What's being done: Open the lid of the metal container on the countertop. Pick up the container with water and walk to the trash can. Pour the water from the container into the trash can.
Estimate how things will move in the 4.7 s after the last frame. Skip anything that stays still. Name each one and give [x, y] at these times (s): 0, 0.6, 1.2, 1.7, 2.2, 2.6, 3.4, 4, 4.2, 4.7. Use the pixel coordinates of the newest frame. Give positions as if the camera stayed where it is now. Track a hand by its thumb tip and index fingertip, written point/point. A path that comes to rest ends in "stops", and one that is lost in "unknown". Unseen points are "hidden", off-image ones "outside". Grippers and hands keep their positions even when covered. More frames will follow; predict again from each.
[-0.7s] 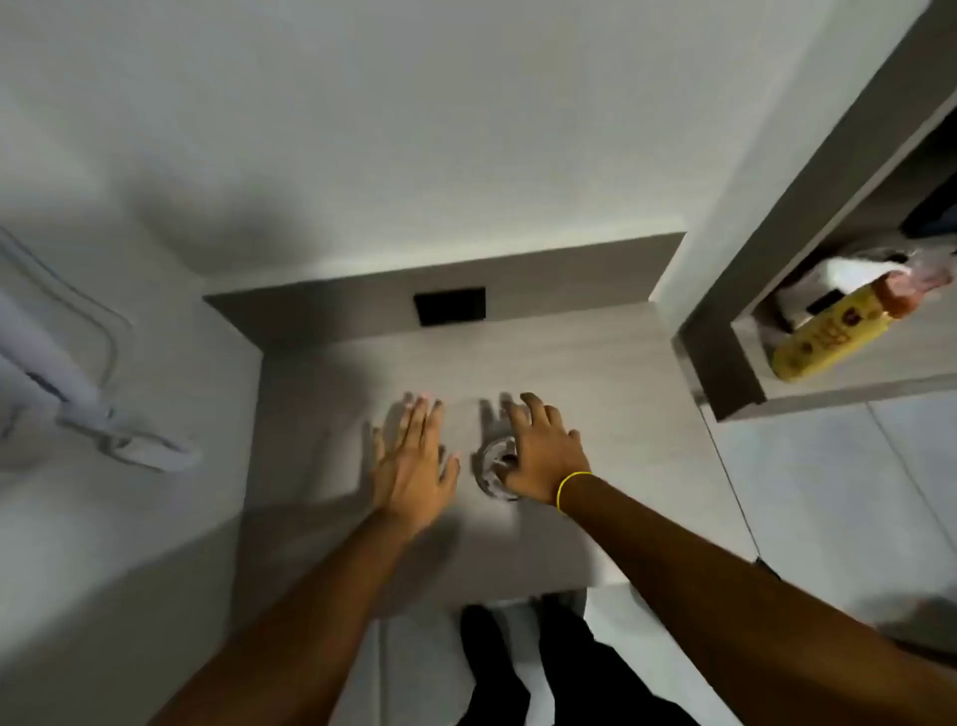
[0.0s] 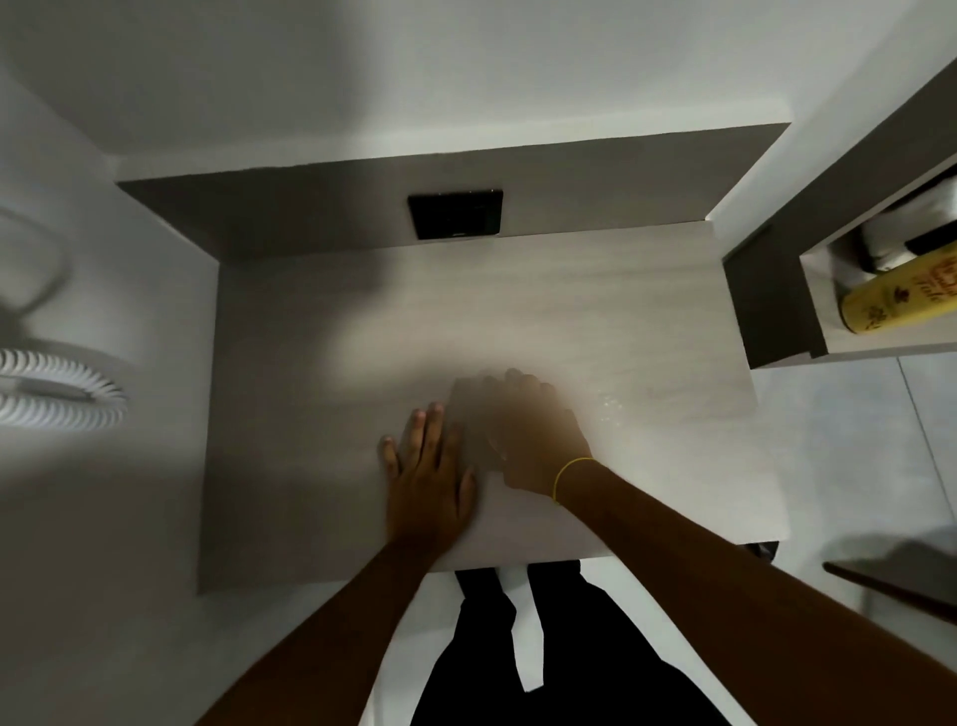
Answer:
round metal lid with center hole: [515, 431] [515, 431] [515, 432] [544, 414] [604, 408] [618, 402] stops
round shallow metal container: hidden hidden hidden [512, 422] [512, 422] [511, 423] [812, 444] [857, 585] [797, 555] hidden
left hand: [469, 469]/[453, 424] [469, 467]/[452, 422] [468, 468]/[451, 421] [469, 468]/[451, 421] [464, 468]/[450, 421] [466, 467]/[450, 420] [741, 446]/[768, 395] [803, 545]/[782, 519] [810, 549]/[794, 519] [811, 548]/[798, 522]
right hand: [511, 476]/[502, 394] [510, 481]/[501, 399] [513, 477]/[498, 396] [541, 458]/[535, 384] [591, 437]/[607, 372] [545, 426]/[543, 382] [836, 481]/[862, 435] [864, 611]/[936, 593] [808, 565]/[833, 533] [748, 557]/[756, 517]

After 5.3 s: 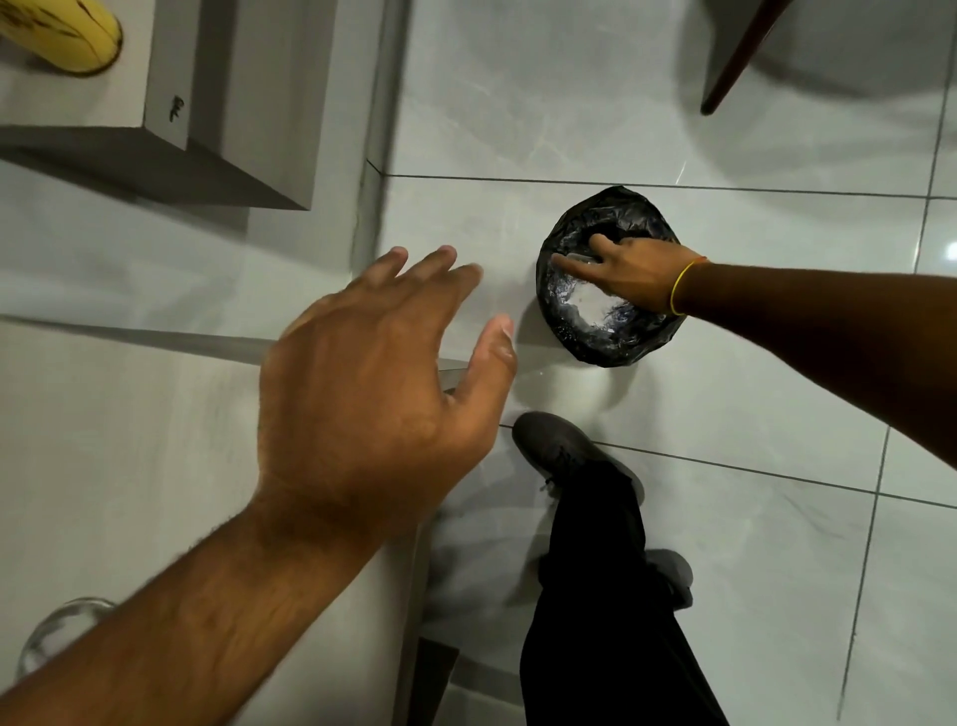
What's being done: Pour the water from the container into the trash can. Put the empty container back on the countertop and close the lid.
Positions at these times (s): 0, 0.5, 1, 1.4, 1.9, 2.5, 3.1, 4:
round metal lid with center hole: [72, 642] [72, 642] [72, 642] [72, 642] [72, 642] [72, 642] [105, 684] outside
round shallow metal container: hidden hidden [601, 270] [531, 206] outside outside outside hidden
left hand: [496, 320]/[469, 270] [491, 321]/[464, 266] [491, 327]/[459, 234] [367, 259]/[254, 30] outside outside outside outside
right hand: [619, 272]/[558, 259] [621, 270]/[574, 259] [620, 292]/[592, 222] [581, 177]/[570, 57] outside outside outside outside

